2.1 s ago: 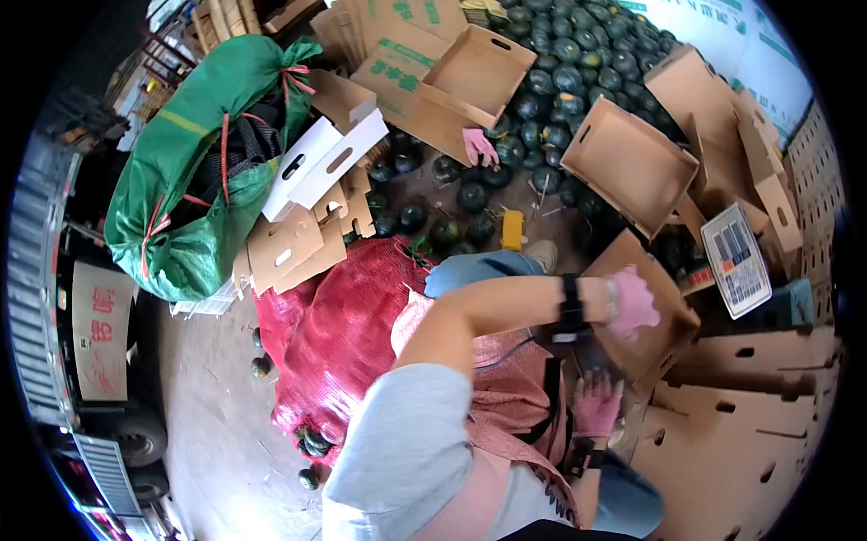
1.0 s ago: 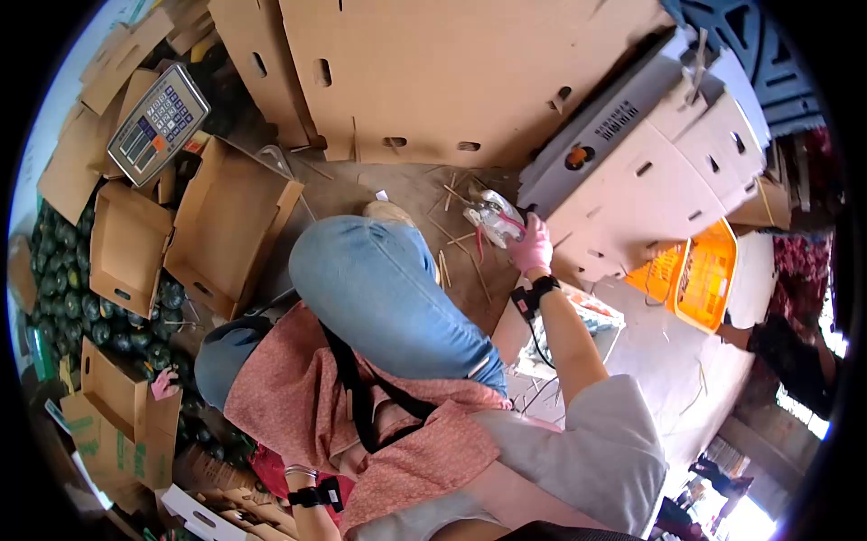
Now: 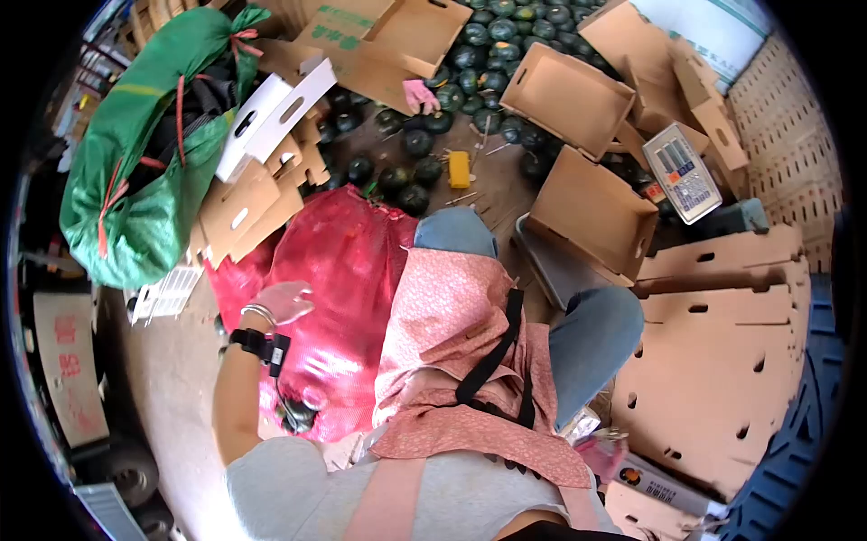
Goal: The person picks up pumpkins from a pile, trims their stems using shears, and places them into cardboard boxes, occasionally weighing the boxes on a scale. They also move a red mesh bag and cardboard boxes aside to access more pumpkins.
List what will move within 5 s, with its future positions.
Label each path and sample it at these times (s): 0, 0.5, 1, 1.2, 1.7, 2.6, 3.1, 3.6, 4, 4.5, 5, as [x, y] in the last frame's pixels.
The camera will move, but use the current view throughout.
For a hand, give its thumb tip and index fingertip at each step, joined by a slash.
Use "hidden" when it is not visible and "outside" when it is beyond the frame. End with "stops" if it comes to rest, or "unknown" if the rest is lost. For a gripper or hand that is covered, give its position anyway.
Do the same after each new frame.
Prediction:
pruning shears with pink handles: [607, 444] [643, 274] [617, 123] [584, 105] [607, 110] [560, 101] [599, 147] [597, 166] [556, 142] [545, 129] [553, 106]
open cardboard tray box: [566, 100] [566, 100] [566, 100] [566, 100] [558, 92] [554, 31] stops
green pumpkin with orange patch: hidden hidden [528, 157] [528, 157] [524, 132] [514, 145] [576, 173] [569, 175] stops
dark green ribbed pumpkin: hidden hidden [507, 125] [507, 125] [507, 125] [507, 125] [512, 125] [507, 137] [501, 153] [509, 150] [505, 113]
left hand: [314, 304]/[310, 287] [401, 204]/[393, 196] [383, 141]/[375, 134] [491, 125]/[488, 111] [526, 118]/[512, 104] [493, 104]/[522, 114] [527, 110]/[521, 99] [519, 122]/[514, 107] [490, 106]/[516, 111] [498, 101]/[523, 112] [515, 82]/[519, 78]
right hand: [633, 430]/[612, 421] [639, 315]/[610, 289] [619, 132]/[602, 141] [567, 116]/[568, 116] [592, 115]/[602, 117] [546, 104]/[550, 109] [575, 147]/[578, 151] [578, 165]/[587, 170] [544, 146]/[558, 144] [543, 142]/[560, 135] [562, 123]/[572, 116]

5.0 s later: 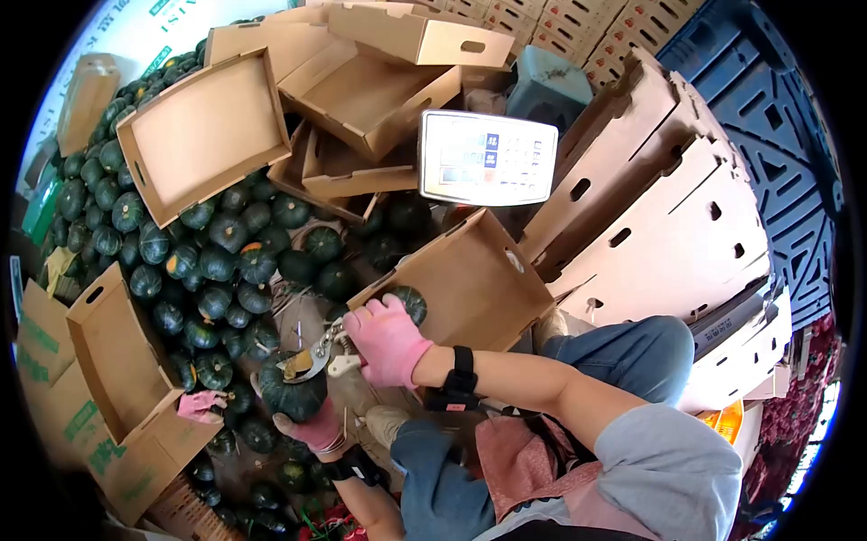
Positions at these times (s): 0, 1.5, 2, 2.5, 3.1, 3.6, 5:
pruning shears with pink handles: [329, 352] [487, 274] [379, 347] [346, 355] [373, 250] [464, 283] [346, 323]
dark green ribbed pumpkin: [293, 384] [435, 287] stops
dark green round pumpkin: [335, 280] [342, 276] [311, 359] [322, 375] [348, 362] [429, 367] [429, 367]
green pumpkin with orange streak: [257, 261] [257, 261] [257, 261] [257, 261] [257, 261] [257, 261] [306, 330]
left hand: [272, 417]/[254, 370] [346, 276]/[319, 271] [268, 363]/[294, 335] [273, 397]/[300, 363] [321, 379]/[318, 344] [374, 346]/[369, 337] [251, 349]/[274, 311]
right hand: [367, 357]/[359, 325] [464, 292]/[475, 288] [388, 368]/[387, 327] [371, 365]/[354, 329] [366, 289]/[371, 278] [449, 312]/[449, 298] [357, 354]/[364, 312]

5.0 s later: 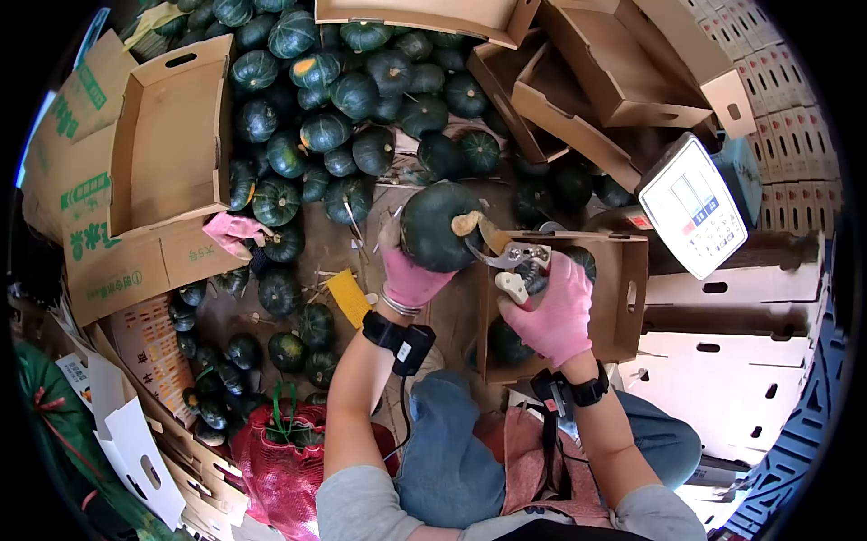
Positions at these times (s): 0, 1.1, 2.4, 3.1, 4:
pruning shears with pink handles: [518, 257] [570, 188] [713, 359] [635, 316] [625, 319]
green pumpkin with orange streak: [442, 226] [471, 250] [569, 336] stops
left hand: [387, 211]/[443, 188] [476, 260]/[497, 224] [410, 272]/[390, 249] [374, 107]/[334, 81] [416, 119]/[380, 106]
right hand: [506, 296]/[544, 260] [577, 227]/[582, 214] [708, 411]/[680, 346] [623, 356]/[607, 328] [608, 355]/[599, 326]

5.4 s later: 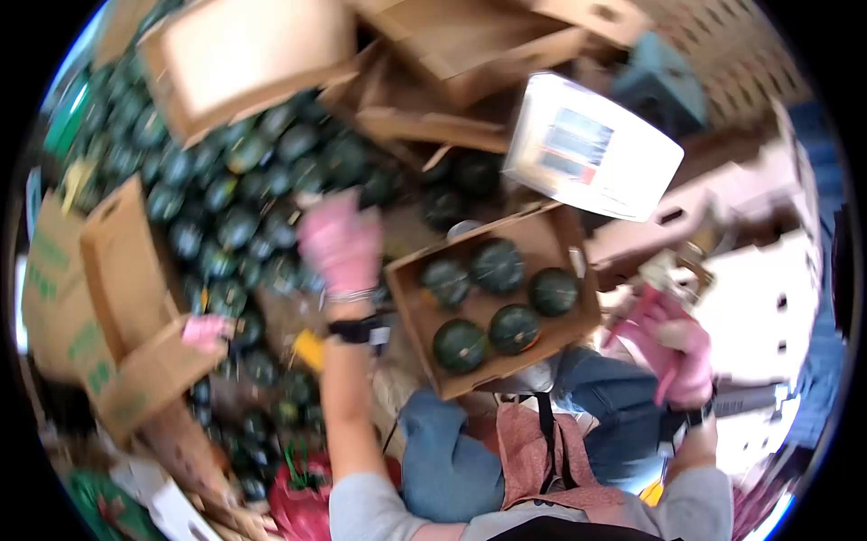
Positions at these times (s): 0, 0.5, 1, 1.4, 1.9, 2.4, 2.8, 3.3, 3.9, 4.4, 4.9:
pruning shears with pink handles: [673, 277] [664, 252] [635, 303] [625, 298] [575, 266] [584, 291] [467, 372] [378, 365] [348, 367] [353, 357] [475, 291]
dark green pumpkin: hidden [330, 277] [331, 279] [332, 264] [320, 244] stops
large striped green pumpkin: [232, 231] [232, 231] [232, 231] [232, 231] [231, 226] [290, 277] [355, 362] [339, 349] [336, 385] [342, 380] [349, 350]
left hand: [379, 221]/[363, 206] [340, 289]/[325, 256] [329, 293]/[302, 270] [307, 258]/[295, 251] [221, 211]/[219, 248] [244, 278]/[253, 247] [280, 348]/[309, 311] [260, 369]/[295, 328] [304, 408]/[298, 356] [266, 421]/[302, 350] [285, 385]/[340, 324]
right hand: [668, 328]/[636, 281] [650, 301]/[623, 260] [632, 347]/[598, 299] [618, 341]/[584, 296] [573, 309]/[548, 274] [556, 349]/[548, 289] [460, 406]/[458, 356] [404, 381]/[391, 330] [386, 368]/[338, 325] [384, 350]/[344, 316] [464, 322]/[464, 297]

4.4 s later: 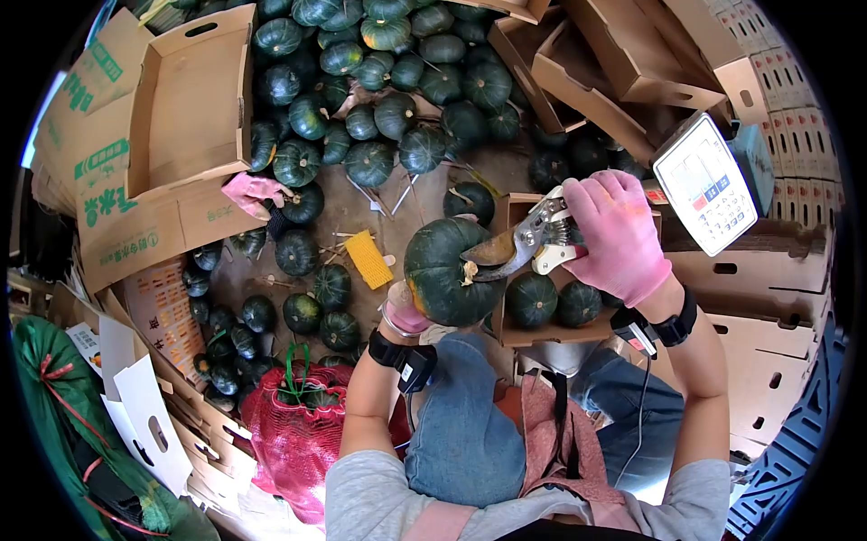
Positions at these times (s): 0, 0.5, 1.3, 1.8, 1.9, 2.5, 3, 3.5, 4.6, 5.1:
pruning shears with pink handles: [538, 235] [657, 222] [792, 360] [781, 406] [781, 405] [770, 405] [774, 410] [769, 420] [708, 320] [616, 254]
green pumpkin with orange patch: [546, 232] [546, 232] [546, 232] [546, 232] [546, 232] [546, 232] [546, 232] [539, 246] [468, 159] [461, 109]
large striped green pumpkin: [455, 272] [467, 245] [595, 242] stops
left hand: [394, 277]/[463, 213] [444, 239]/[511, 205] [672, 246]/[678, 215] outside unknown
right hand: [569, 240]/[567, 188] [648, 241]/[639, 226] [792, 380]/[777, 345] [789, 411]/[786, 382] [787, 413]/[784, 384] [775, 418]/[771, 383] [780, 426]/[771, 390] [776, 422]/[764, 384] [723, 327]/[684, 317] [637, 256]/[583, 258]

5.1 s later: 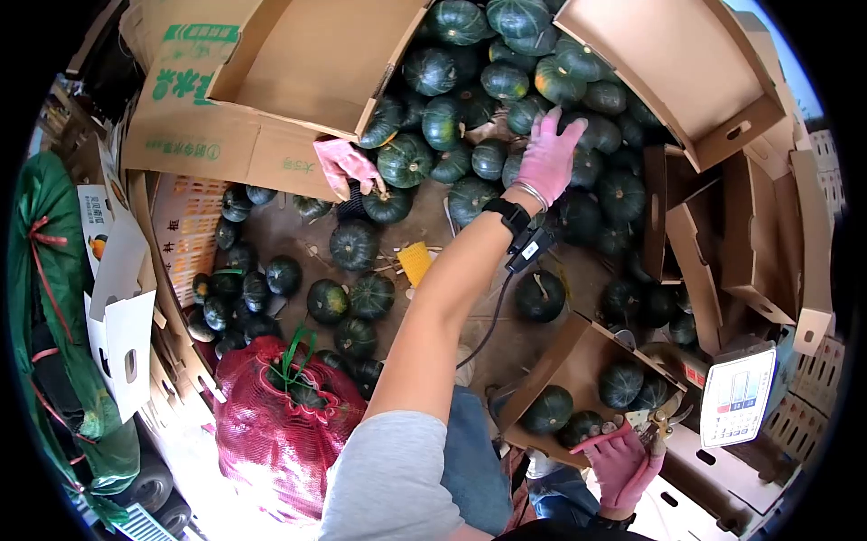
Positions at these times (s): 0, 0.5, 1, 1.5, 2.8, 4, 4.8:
pruning shears with pink handles: [650, 426] [631, 414] [629, 419] [590, 404] [682, 490] outside [655, 494]
green pumpkin with orange patch: [584, 203] [598, 154] stops
dark green pumpkin with pale stem: hidden [461, 112] [492, 149] [547, 123] hidden hidden hidden
grey-green ribbed pumpkin: hidden hidden hidden hidden [624, 382] [647, 460] [474, 304]
left hand: [569, 154]/[579, 117] [470, 135]/[456, 93] [472, 144]/[492, 127] [522, 100]/[504, 82] [627, 388]/[641, 352] [653, 451]/[679, 430] [521, 297]/[496, 267]
right hand: [664, 435]/[624, 415] [649, 426]/[604, 407] [601, 429]/[621, 405] [578, 419]/[612, 389] [658, 503]/[672, 473] outside/[689, 536] [642, 514]/[644, 494]

